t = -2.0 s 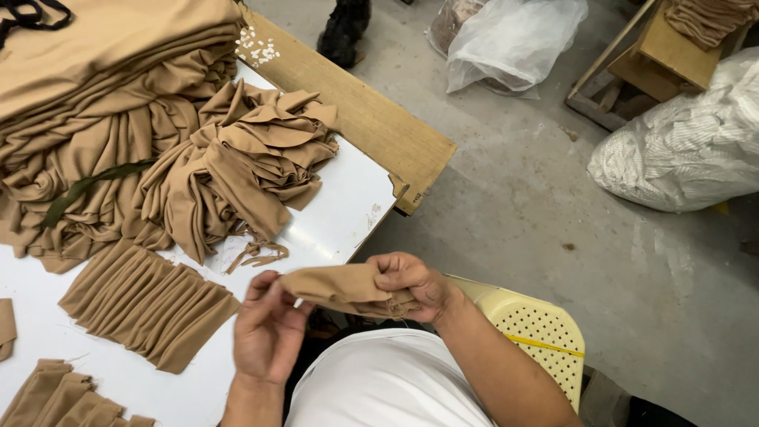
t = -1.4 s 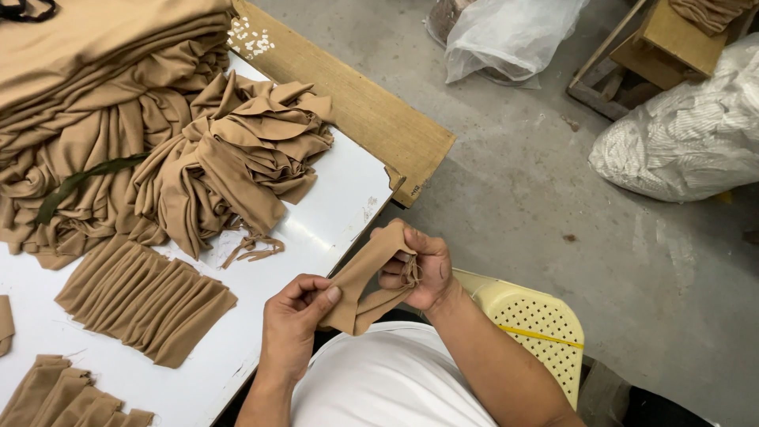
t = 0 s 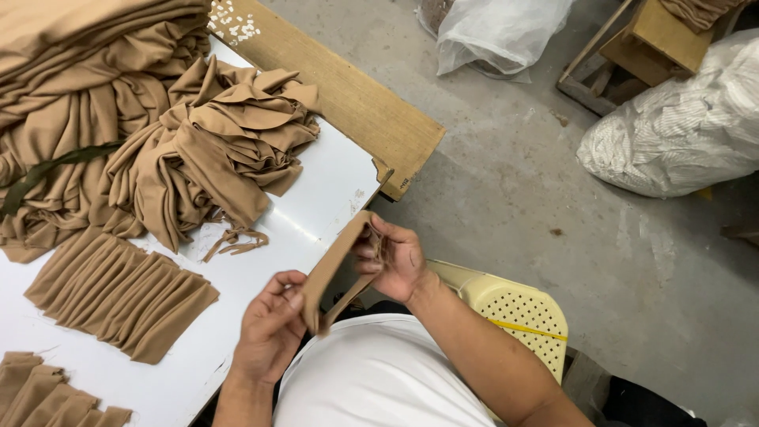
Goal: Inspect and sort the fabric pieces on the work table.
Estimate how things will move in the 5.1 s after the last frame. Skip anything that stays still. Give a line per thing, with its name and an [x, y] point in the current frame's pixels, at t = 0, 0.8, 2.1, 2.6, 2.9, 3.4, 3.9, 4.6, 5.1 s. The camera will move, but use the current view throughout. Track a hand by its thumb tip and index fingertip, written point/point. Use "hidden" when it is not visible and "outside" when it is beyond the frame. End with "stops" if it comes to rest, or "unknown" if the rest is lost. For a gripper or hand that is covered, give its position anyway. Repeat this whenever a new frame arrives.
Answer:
tan fabric band: [340, 270] [296, 274] [197, 318] [184, 316] [178, 316] [164, 331] stops
tan fabric band: outside outside outside outside outside outside outside [88, 367] [193, 352]
left hand: [301, 299]/[302, 279] [227, 294]/[225, 284] [177, 348]/[156, 341] [158, 342]/[136, 335] [157, 340]/[135, 330] [47, 360]/[30, 358] outside [37, 372]/[66, 393] [143, 355]/[151, 362]
right hand: [373, 219]/[368, 231] [352, 242]/[348, 240] [226, 291]/[223, 273] [213, 287]/[206, 265] [204, 291]/[195, 266] [207, 293]/[210, 259] [233, 276]/[235, 253] [157, 319]/[158, 327] [230, 312]/[224, 307]

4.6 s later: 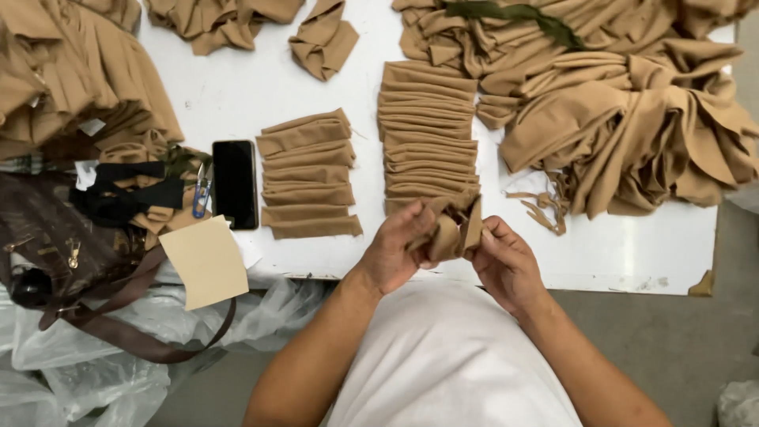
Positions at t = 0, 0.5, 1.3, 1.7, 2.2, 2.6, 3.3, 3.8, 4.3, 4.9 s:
tan fabric band: [451, 231] [492, 286] [521, 359] [534, 369] [570, 346] [545, 322] [440, 310] [321, 250] [314, 231] [341, 210]
left hand: [436, 206]/[423, 232] [453, 243]/[450, 252] [472, 314]/[479, 318] [503, 348]/[502, 330] [491, 332]/[495, 297] [475, 299]/[478, 271] [390, 288]/[388, 278] [290, 250]/[279, 232] [284, 234]/[273, 211] [355, 173]/[326, 137]
right hand: [488, 232]/[478, 235] [532, 284]/[517, 266] [547, 334]/[535, 342] [540, 341]/[534, 340] [634, 317]/[625, 310] [592, 315]/[586, 286] [472, 300]/[468, 308] [359, 255]/[366, 249] [362, 236]/[360, 207] [456, 249]/[456, 243]

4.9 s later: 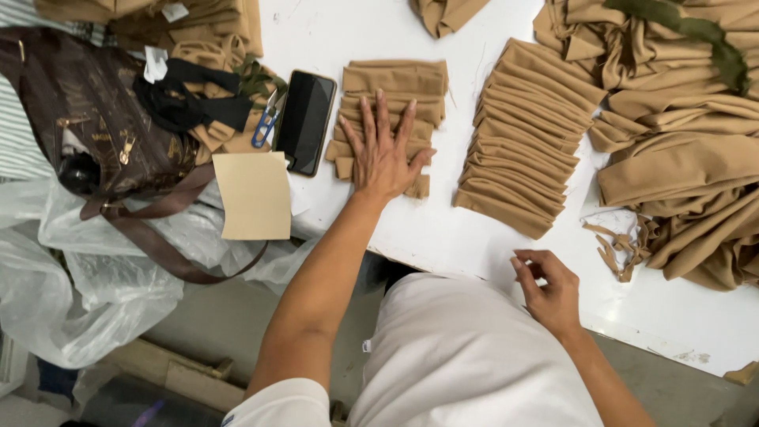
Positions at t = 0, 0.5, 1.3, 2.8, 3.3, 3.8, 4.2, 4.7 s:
tan fabric band: [409, 186] [397, 144] [414, 142] [402, 150] stops
tan fabric band: [448, 14] [448, 14] [448, 14] outside [719, 241] outside [729, 294] [698, 355]
short row of folded tan bands: [389, 122] [402, 78] [407, 71] [420, 93] stops
left hand: [430, 149]/[415, 102] [363, 43]/[376, 33] [418, 36]/[414, 24] outside [718, 170]/[716, 122] [723, 318]/[708, 301] [744, 323]/[733, 309] [745, 342]/[731, 319]
right hand: [516, 261]/[517, 255] [582, 286]/[583, 283] [586, 277]/[588, 279] [616, 283]/[606, 272] [683, 300]/[676, 284] outside [734, 313]/[727, 284] [740, 348]/[696, 327]

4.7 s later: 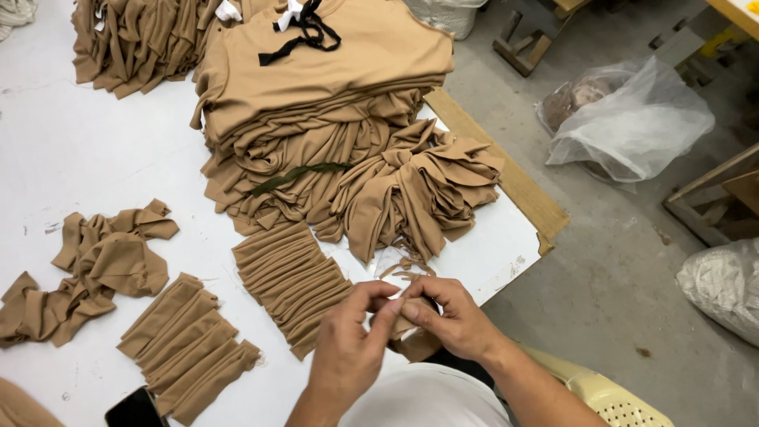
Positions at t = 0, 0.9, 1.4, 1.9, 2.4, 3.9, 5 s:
tan fabric band: [407, 326] [438, 319] [464, 296] [506, 249] [458, 254] [387, 305] [223, 402]
left hand: [397, 304]/[397, 293] [400, 321]/[393, 306] [434, 303]/[421, 290] [469, 267]/[455, 253] [388, 241]/[402, 240] [321, 333]/[315, 319] [196, 423]/[175, 413]
right hand: [406, 305]/[402, 309] [471, 274]/[463, 292] [497, 254]/[497, 259] [537, 197]/[541, 220] [483, 234]/[483, 246] [440, 262]/[415, 247] [262, 369]/[249, 363]

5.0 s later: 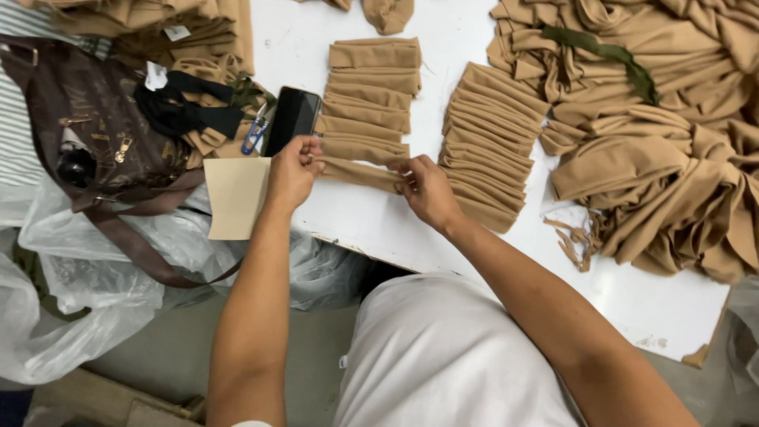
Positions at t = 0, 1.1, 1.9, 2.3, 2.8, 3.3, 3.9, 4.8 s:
tan fabric band: [361, 176] [374, 153] stops
tan fabric band: [388, 14] [388, 14] outside outside [558, 174] [571, 299] [600, 292] [637, 303]
left hand: [322, 166]/[318, 144] [389, 68]/[387, 62] [405, 20]/[406, 21] outside [561, 137]/[548, 146] [594, 267]/[579, 269] [596, 243]/[583, 262] [571, 265]/[568, 279]
right hand: [399, 185]/[396, 170] [509, 223]/[516, 213] [565, 263]/[565, 256] [555, 265]/[556, 260] [524, 201]/[545, 178] [598, 287]/[578, 258] [617, 281]/[649, 269] [729, 313]/[713, 304]

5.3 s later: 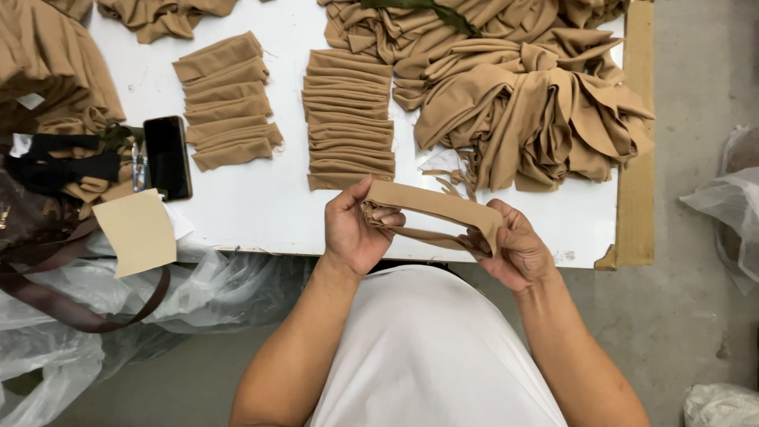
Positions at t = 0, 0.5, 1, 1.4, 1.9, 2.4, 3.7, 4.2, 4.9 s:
tan fabric band: [432, 217] [422, 246] [349, 229] [249, 197] [234, 162] [229, 153] stops
tan fabric band: hidden hidden hidden hidden hidden hidden outside [262, 90] [380, 187]
left hand: [368, 182]/[374, 188] [371, 222]/[368, 202] [312, 233]/[303, 211] [222, 209]/[212, 187] [207, 170]/[200, 156] [264, 137]/[238, 109] outside [254, 28]/[271, 20] [335, 145]/[342, 135]
right hand: [497, 234]/[494, 226] [474, 254]/[459, 233] [398, 236]/[391, 216] [292, 196]/[292, 190] [281, 165]/[270, 143] [359, 183]/[356, 166] [440, 199]/[445, 192] [383, 150]/[370, 134] [442, 196]/[426, 169]

